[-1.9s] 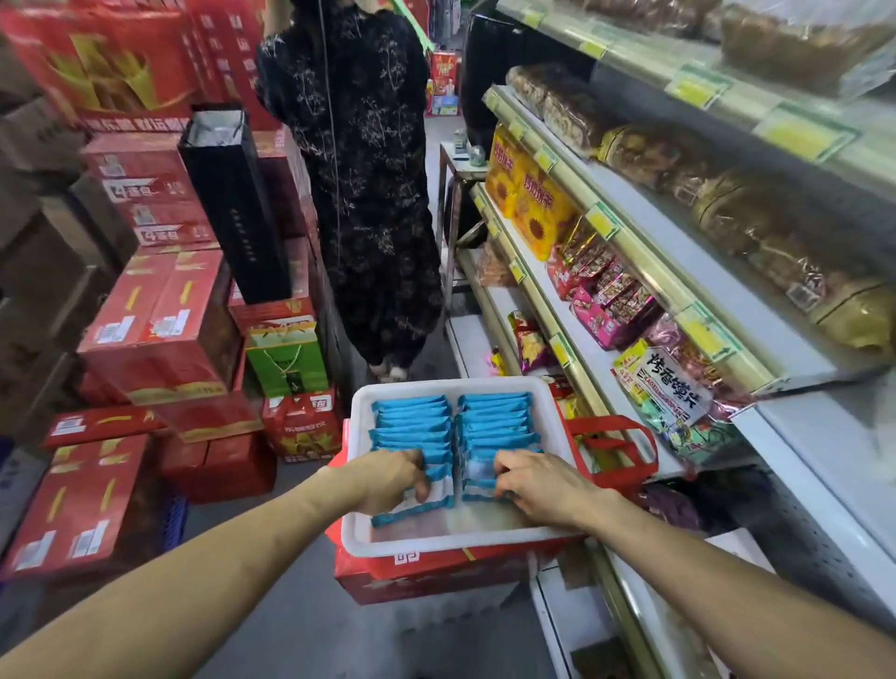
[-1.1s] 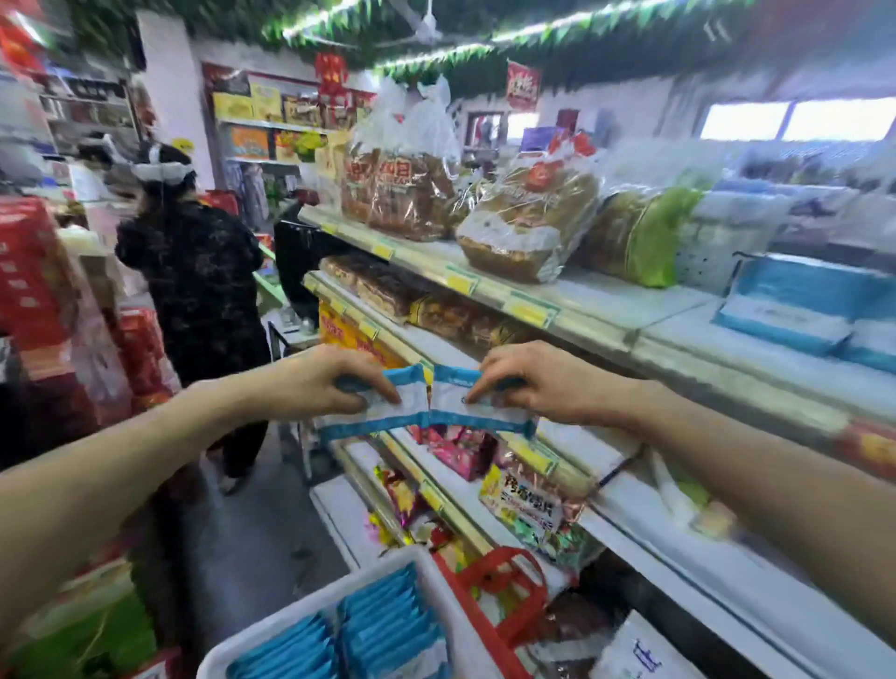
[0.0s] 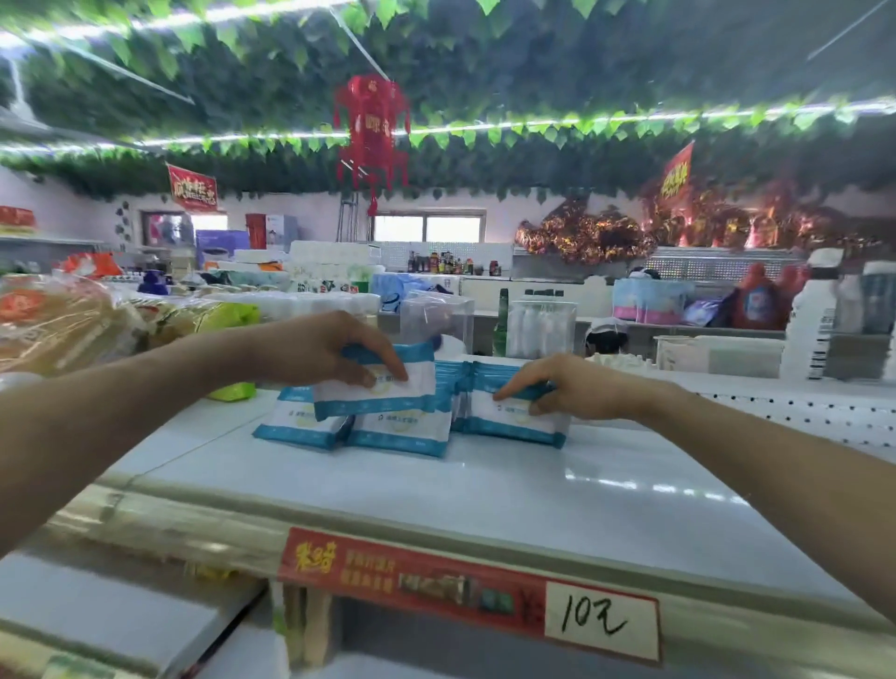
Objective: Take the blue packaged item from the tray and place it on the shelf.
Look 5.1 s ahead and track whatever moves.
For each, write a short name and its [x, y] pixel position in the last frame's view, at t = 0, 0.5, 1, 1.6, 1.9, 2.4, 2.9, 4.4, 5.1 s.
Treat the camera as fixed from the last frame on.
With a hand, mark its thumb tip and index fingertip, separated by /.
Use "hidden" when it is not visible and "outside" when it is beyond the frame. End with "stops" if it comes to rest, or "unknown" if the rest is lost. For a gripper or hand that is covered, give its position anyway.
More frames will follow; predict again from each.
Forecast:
blue and white wipes pack: [375, 381] [426, 385] [510, 419] [510, 415] [489, 422] stops
blue and white wipes pack: hidden hidden hidden hidden hidden hidden hidden outside [206, 412]
blue and white wipes pack: outside outside outside outside outside outside outside outside [435, 397]
left hand: [378, 375]/[407, 374] [430, 382]/[459, 381] [492, 420]/[539, 419] [471, 414]/[537, 411] [470, 396]/[517, 385] outside/[15, 499] outside outside [222, 402]/[269, 390]
right hand: [535, 411]/[499, 396] [521, 424]/[487, 394] [616, 390]/[589, 351] [652, 402]/[623, 376] [589, 382]/[560, 357] [57, 586]/[25, 574] outside outside [452, 399]/[401, 393]

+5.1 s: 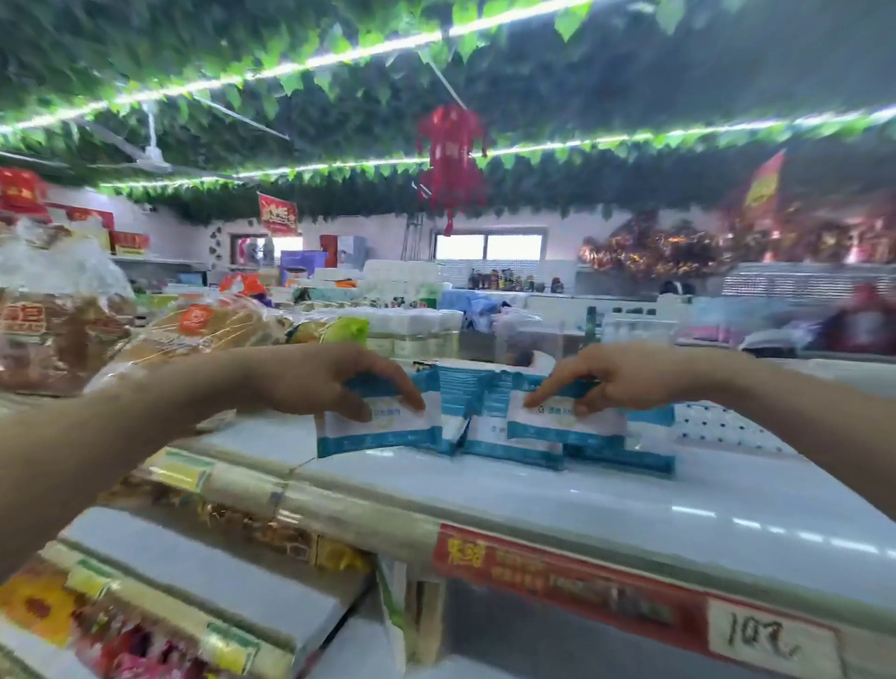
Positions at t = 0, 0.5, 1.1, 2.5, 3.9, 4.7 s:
blue and white wipes pack: [381, 414] [465, 407] [526, 425] hidden hidden hidden
blue and white wipes pack: [564, 412] [627, 437] [624, 437] hidden hidden hidden
blue and white wipes pack: hidden hidden hidden hidden outside [237, 519]
left hand: [382, 407]/[426, 398] [457, 399]/[504, 393] [518, 419]/[571, 409] [344, 426]/[367, 376] outside [17, 564]/[106, 538]
right hand: [580, 414]/[535, 406] [634, 436]/[594, 429] [649, 432]/[605, 402] [423, 427]/[401, 404] outside [259, 507]/[187, 527]

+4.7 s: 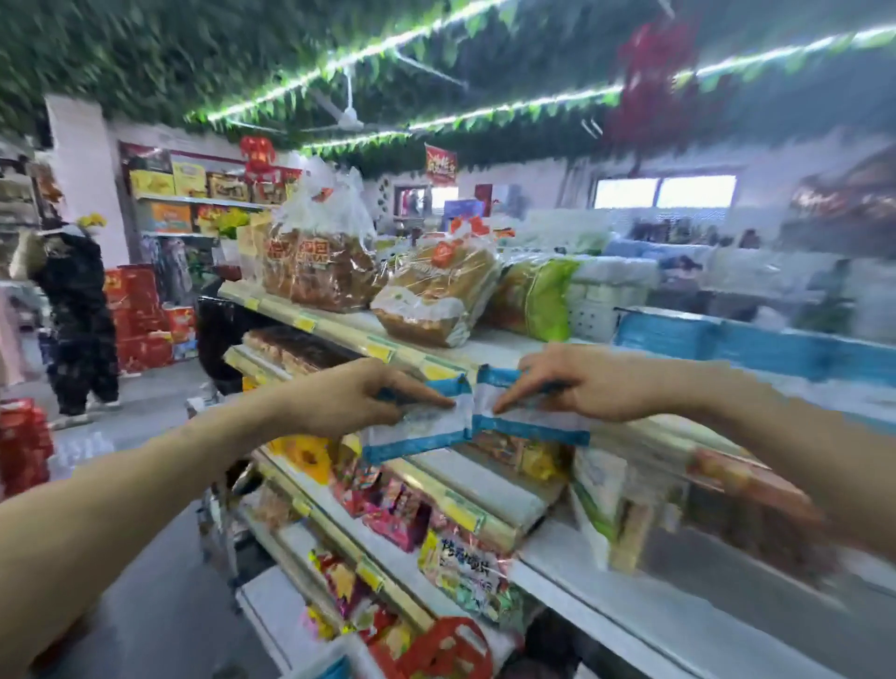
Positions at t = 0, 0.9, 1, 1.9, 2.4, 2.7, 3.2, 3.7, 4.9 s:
blue and white wipes pack: [417, 420] outside outside outside outside outside outside stops
blue and white wipes pack: [529, 406] outside outside outside hidden hidden hidden hidden hidden
left hand: [400, 406]/[452, 400] [887, 328]/outside [889, 324]/outside outside outside outside [700, 307]/[720, 294] [267, 504]/[278, 477] outside
right hand: [543, 401]/[496, 405] outside outside outside outside outside [825, 340]/[793, 330] [379, 487]/[356, 480] outside

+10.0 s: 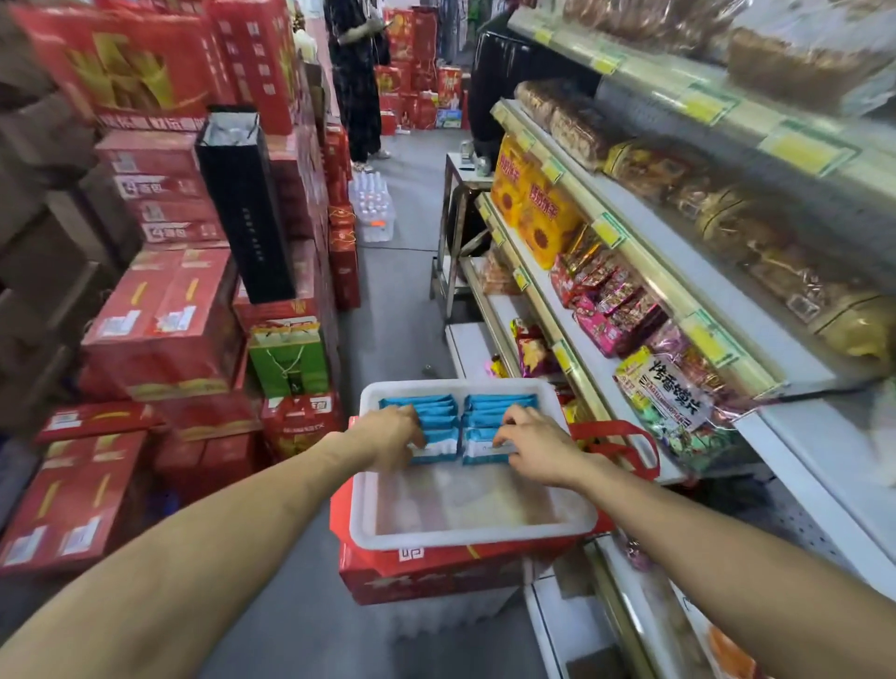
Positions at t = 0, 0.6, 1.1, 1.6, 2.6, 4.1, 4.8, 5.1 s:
blue and white wipes pack: [427, 444] [432, 424] [601, 176] outside hidden hidden hidden hidden
blue and white wipes pack: [493, 444] [503, 427] [756, 206] outside hidden hidden hidden hidden
left hand: [404, 456]/[419, 447] [415, 419]/[439, 423] [578, 166]/[631, 173] outside unknown
right hand: [508, 452]/[495, 443] [532, 435]/[507, 436] [793, 201]/[732, 193] outside unknown

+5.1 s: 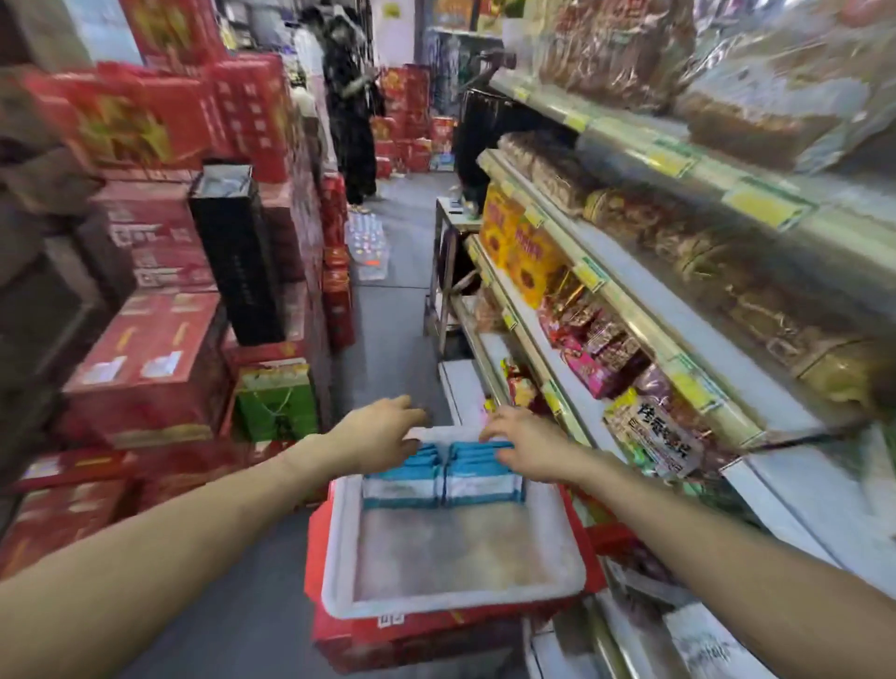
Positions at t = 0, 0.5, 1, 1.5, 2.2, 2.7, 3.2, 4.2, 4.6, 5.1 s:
blue and white wipes pack: [402, 487] [407, 492] [409, 473] [629, 215] hidden hidden hidden hidden hidden hidden
blue and white wipes pack: [483, 484] [476, 492] [488, 477] [849, 219] hidden hidden hidden hidden hidden hidden
left hand: [415, 448]/[424, 433] [403, 505]/[418, 492] [392, 461]/[431, 461] [576, 224]/[657, 221] unknown
right hand: [502, 457]/[484, 446] [492, 504]/[475, 498] [516, 480]/[480, 469] [850, 236]/[798, 213] unknown

